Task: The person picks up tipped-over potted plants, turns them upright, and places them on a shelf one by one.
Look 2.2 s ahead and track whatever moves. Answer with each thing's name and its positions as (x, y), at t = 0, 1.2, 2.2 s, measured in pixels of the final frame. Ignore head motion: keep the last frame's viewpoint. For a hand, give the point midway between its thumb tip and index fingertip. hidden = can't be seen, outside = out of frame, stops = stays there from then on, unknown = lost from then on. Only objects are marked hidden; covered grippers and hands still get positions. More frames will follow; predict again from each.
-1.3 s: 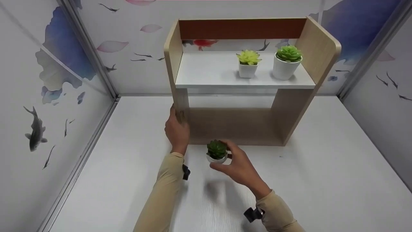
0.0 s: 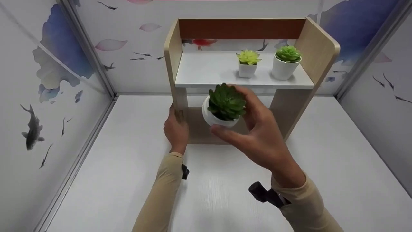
dark green succulent in a round white pot: (223, 108) (212, 57) (210, 67)
right hand: (220, 110) (210, 60) (211, 69)

